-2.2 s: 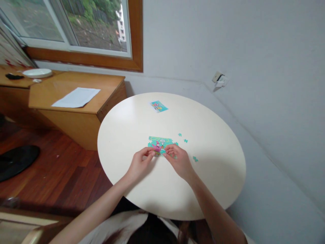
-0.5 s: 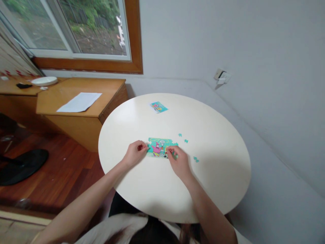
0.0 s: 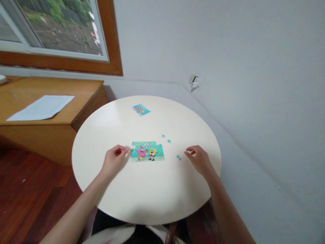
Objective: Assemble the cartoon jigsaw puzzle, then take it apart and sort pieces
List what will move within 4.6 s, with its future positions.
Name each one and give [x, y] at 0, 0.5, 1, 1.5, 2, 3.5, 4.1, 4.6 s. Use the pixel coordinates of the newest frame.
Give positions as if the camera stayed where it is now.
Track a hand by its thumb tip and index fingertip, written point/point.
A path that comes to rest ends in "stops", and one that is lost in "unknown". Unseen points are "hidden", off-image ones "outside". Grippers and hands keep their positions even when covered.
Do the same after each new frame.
teal puzzle piece: [179, 157] [179, 157] [172, 151] [162, 140] [158, 140] [156, 142] hidden hidden
left hand: [128, 149]/[126, 153] [128, 149]/[126, 153] [128, 149]/[126, 153] [128, 150]/[126, 154] [129, 151]/[127, 155] [133, 157]/[133, 155] [132, 155]/[133, 155] [130, 154]/[132, 156]
right hand: [185, 151]/[186, 151] [179, 158]/[180, 158] [173, 152]/[173, 150] [165, 142]/[161, 140] [161, 138]/[156, 140] [159, 141]/[155, 143] [170, 134]/[167, 133] [163, 137]/[163, 135]

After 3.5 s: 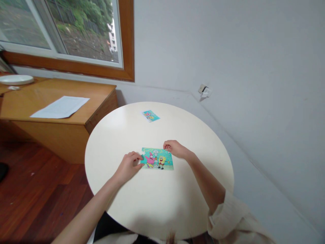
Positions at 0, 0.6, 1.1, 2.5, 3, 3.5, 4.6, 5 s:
teal puzzle piece: [172, 144] [172, 144] [173, 143] [163, 144] [170, 149] [170, 151] hidden hidden
teal puzzle piece: [178, 150] [178, 150] hidden hidden hidden hidden [179, 150] [165, 150]
left hand: [142, 163]/[142, 161] [141, 161]/[142, 161] [139, 160]/[141, 162] [141, 160]/[142, 158] [142, 162]/[143, 160] [142, 162]/[143, 160] [140, 158]/[142, 160] [142, 156]/[143, 158]
right hand: [167, 149]/[164, 151] [179, 142]/[176, 142] [172, 145]/[171, 143] [163, 143]/[160, 143] [171, 150]/[168, 150] [170, 150]/[168, 150] [178, 151]/[178, 151] [163, 150]/[163, 150]

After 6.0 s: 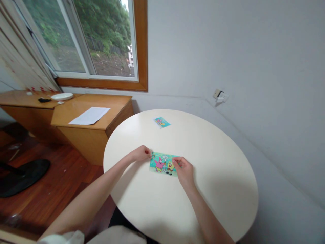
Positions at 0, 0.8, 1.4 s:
left hand: [152, 156]/[147, 158] [151, 157]/[149, 159] [160, 181]/[158, 165]
right hand: [172, 160]/[172, 161] [170, 162]/[168, 164] [162, 183]/[169, 167]

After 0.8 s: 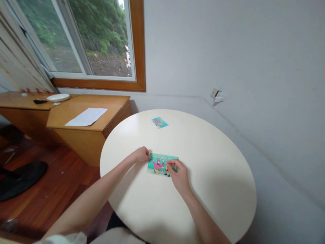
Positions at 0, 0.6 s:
left hand: [148, 158]/[147, 160] [158, 183]/[156, 166]
right hand: [167, 163]/[166, 165] [161, 185]/[167, 168]

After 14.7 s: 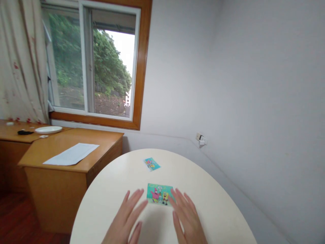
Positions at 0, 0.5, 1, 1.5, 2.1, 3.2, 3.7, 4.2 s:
left hand: [136, 209]/[137, 192] [131, 202]/[132, 192] [132, 201]/[134, 192] [149, 189]/[148, 188] [151, 184]/[149, 182] [153, 189]/[151, 181] [149, 183]/[153, 182] [145, 180]/[152, 182]
right hand: [174, 207]/[172, 193] [179, 205]/[181, 196] [180, 205]/[180, 196] [167, 196]/[172, 192] [167, 195]/[166, 190] [168, 198]/[166, 189] [169, 198]/[164, 193] [169, 197]/[165, 190]

